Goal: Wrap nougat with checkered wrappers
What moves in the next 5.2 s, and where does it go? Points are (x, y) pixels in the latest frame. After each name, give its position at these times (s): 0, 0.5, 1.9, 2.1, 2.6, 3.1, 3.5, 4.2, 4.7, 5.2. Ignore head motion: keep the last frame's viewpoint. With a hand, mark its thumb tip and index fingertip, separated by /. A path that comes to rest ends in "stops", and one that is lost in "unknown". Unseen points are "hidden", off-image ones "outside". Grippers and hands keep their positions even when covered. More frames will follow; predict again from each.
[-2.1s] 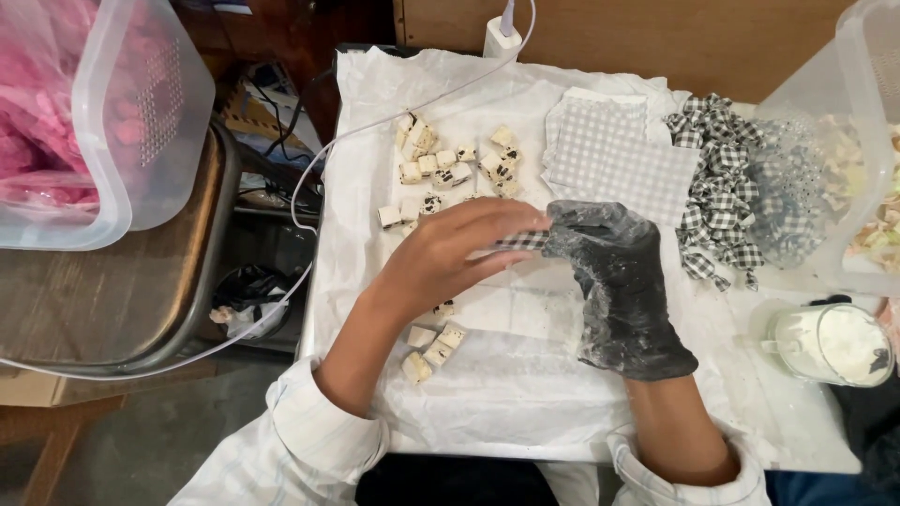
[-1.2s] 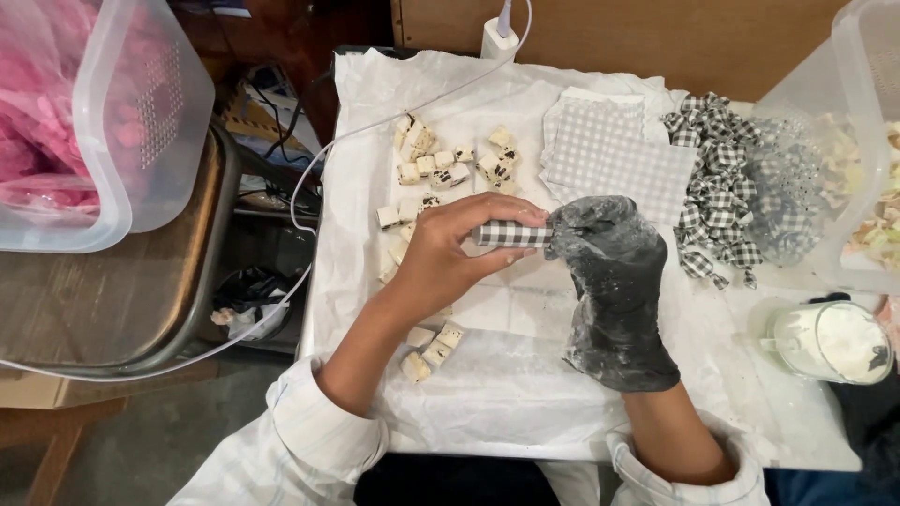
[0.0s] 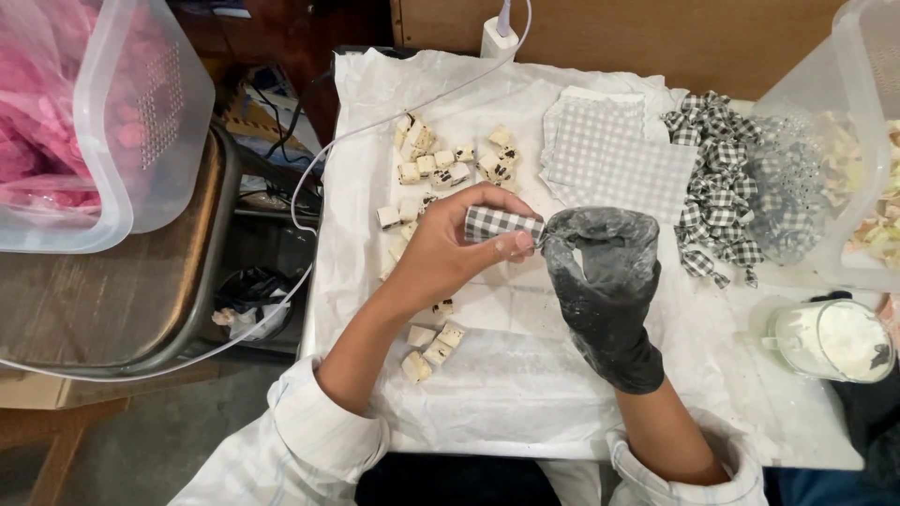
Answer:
nougat in black-and-white checkered wrapper: (505, 225) (510, 231) (494, 223) (498, 218) (506, 229) (505, 219) (520, 217) (549, 229) (551, 240) (560, 244)
left hand: (527, 245)/(526, 203) (534, 250)/(535, 232) (523, 236)/(514, 180) (527, 245)/(505, 169) (532, 258)/(515, 178) (526, 247)/(502, 159) (530, 250)/(508, 167) (526, 232)/(534, 196) (530, 238)/(538, 207) (529, 241)/(539, 225)
right hand: (562, 255)/(595, 234) (553, 238)/(575, 215) (538, 248)/(561, 239) (536, 255)/(583, 213) (558, 257)/(571, 239) (544, 255)/(576, 221) (557, 254)/(584, 222) (545, 243)/(586, 202) (537, 238)/(573, 216) (530, 247)/(579, 215)

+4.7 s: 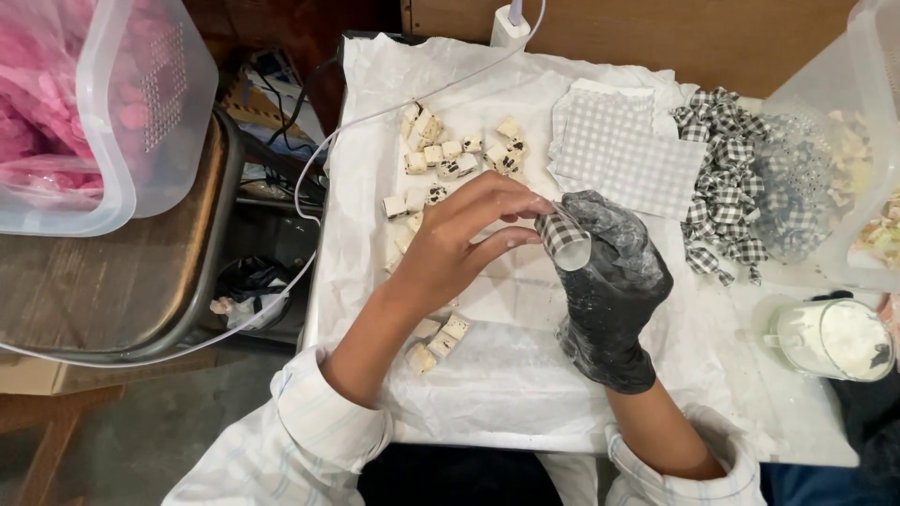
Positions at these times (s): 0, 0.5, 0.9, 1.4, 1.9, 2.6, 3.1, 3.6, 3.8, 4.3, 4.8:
nougat in black-and-white checkered wrapper: (561, 236) (570, 241) (562, 230) (548, 229) (540, 219) (525, 227) (523, 224) (536, 190) (539, 168) (547, 184) (555, 197)
left hand: (541, 234)/(551, 203) (541, 237)/(551, 221) (533, 226)/(551, 200) (540, 241)/(544, 205) (540, 236)/(541, 200) (539, 240)/(541, 223) (537, 244)/(536, 221) (555, 220)/(560, 199) (562, 195)/(561, 157) (550, 198)/(553, 162) (550, 209)/(552, 186)
right hand: (546, 234)/(583, 213) (538, 243)/(589, 212) (540, 251)/(596, 209) (536, 242)/(574, 211) (557, 240)/(584, 208) (551, 232)/(559, 216) (551, 232)/(563, 212) (549, 181)/(565, 159) (562, 167)/(577, 135) (557, 198)/(577, 157) (540, 211)/(566, 172)

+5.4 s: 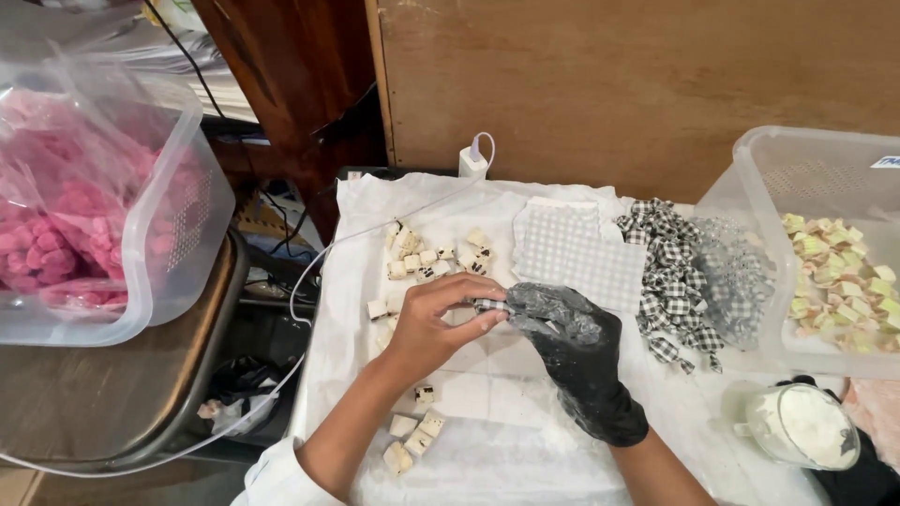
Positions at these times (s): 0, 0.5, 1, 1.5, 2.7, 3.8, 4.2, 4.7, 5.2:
nougat in black-and-white checkered wrapper: (494, 305) (487, 285) (493, 292) (493, 296) (488, 308) (500, 313) (501, 311) (499, 322) (502, 306)
left hand: (502, 316)/(505, 298) (481, 297)/(479, 272) (487, 302)/(485, 276) (486, 307)/(491, 294) (499, 324)/(502, 300) (510, 347)/(509, 285) (507, 347)/(508, 295) (502, 334)/(511, 311) (504, 324)/(502, 295)
right hand: (529, 307)/(532, 295) (546, 288)/(564, 276) (534, 313)/(541, 288) (517, 316)/(522, 282) (514, 323)/(530, 294) (525, 317)/(537, 305) (519, 327)/(536, 309) (526, 327)/(535, 299) (524, 321)/(552, 292)

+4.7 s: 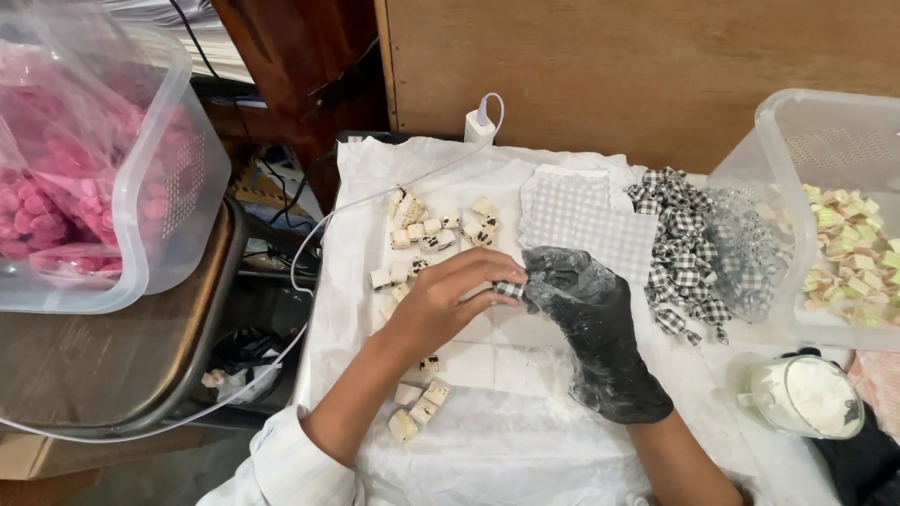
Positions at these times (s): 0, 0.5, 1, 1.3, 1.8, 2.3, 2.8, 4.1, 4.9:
nougat in black-and-white checkered wrapper: (509, 290) (513, 273) (510, 265) (514, 271) (517, 278) (513, 275) (516, 284) (518, 278) (511, 284)
left hand: (514, 301)/(525, 277) (516, 291)/(513, 262) (502, 272)/(500, 249) (516, 287)/(511, 259) (516, 295)/(514, 264) (518, 294)/(516, 261) (516, 296)/(517, 286) (519, 293)/(525, 264) (514, 297)/(524, 273)
right hand: (536, 295)/(545, 267) (535, 289)/(564, 259) (566, 267)/(592, 252) (529, 279)/(545, 269) (526, 281)/(550, 267) (538, 286)/(553, 263) (534, 285)/(532, 273) (534, 281)/(545, 262) (538, 289)/(549, 264)

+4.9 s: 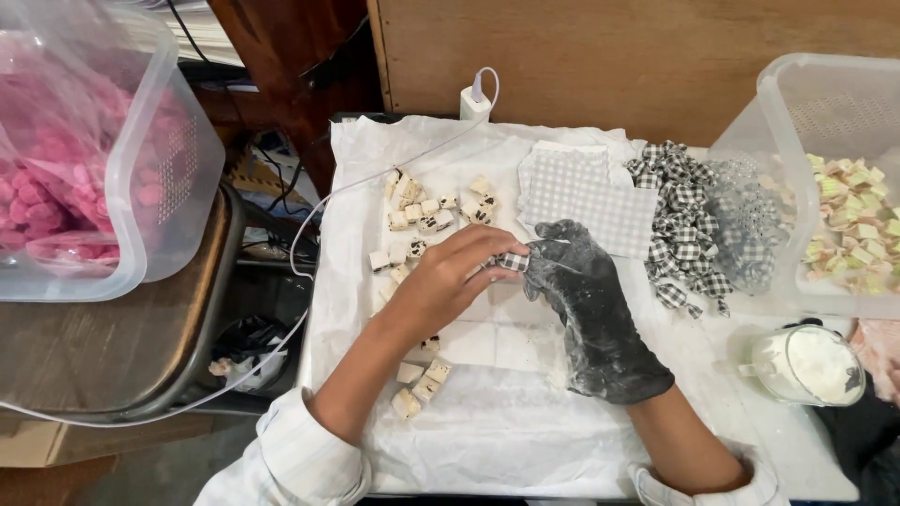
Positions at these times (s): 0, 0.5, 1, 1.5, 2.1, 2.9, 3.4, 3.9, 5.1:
nougat in black-and-white checkered wrapper: (512, 261) (514, 251) (517, 255) (517, 265) (508, 259) (513, 253) (531, 252) (526, 242) (513, 255)
left hand: (515, 273)/(524, 248) (517, 263)/(522, 235) (521, 274)/(528, 241) (526, 281)/(535, 251) (521, 273)/(526, 251) (522, 270)/(525, 239) (522, 277)/(515, 228) (522, 268)/(519, 236) (519, 273)/(516, 237)
right hand: (540, 268)/(551, 243) (538, 267)/(568, 241) (537, 269)/(555, 234) (536, 275)/(556, 242) (543, 277)/(559, 247) (540, 277)/(571, 224) (554, 278)/(599, 236) (547, 268)/(571, 229) (523, 263)/(538, 251)

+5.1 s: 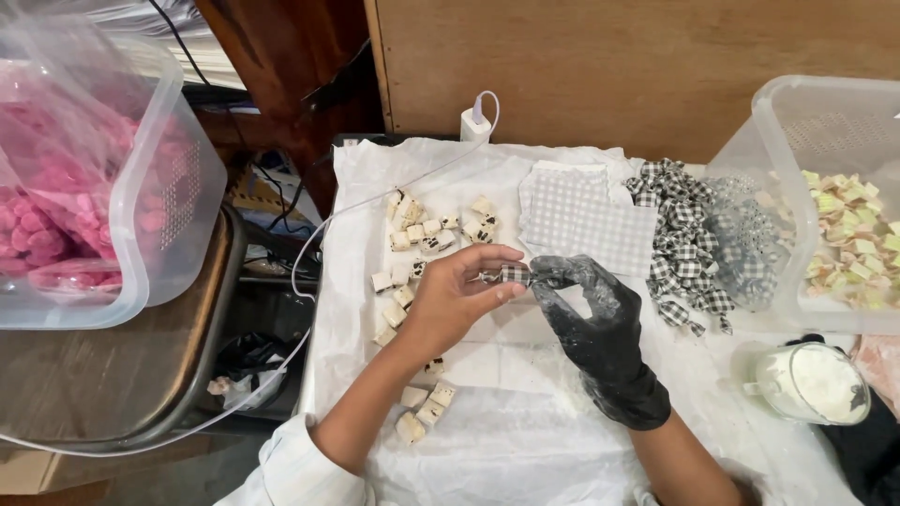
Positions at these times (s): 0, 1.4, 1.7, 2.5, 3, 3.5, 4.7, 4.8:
pale checkered wrapper sheet: (593, 231) (593, 231) (593, 231) (593, 231) (593, 231) (593, 231) (430, 195) (430, 193)
left hand: (520, 292)/(517, 256) (529, 299)/(530, 262) (525, 302)/(531, 274) (476, 247)/(483, 220) (472, 250)/(484, 238) (478, 254)/(492, 240) (413, 198)/(412, 208) (415, 199)/(414, 207)
right hand: (524, 282)/(539, 270) (540, 284)/(579, 251) (531, 287)/(563, 254) (667, 248)/(618, 239) (659, 254)/(674, 232) (642, 250)/(659, 243) (497, 300)/(503, 256) (518, 314)/(528, 271)

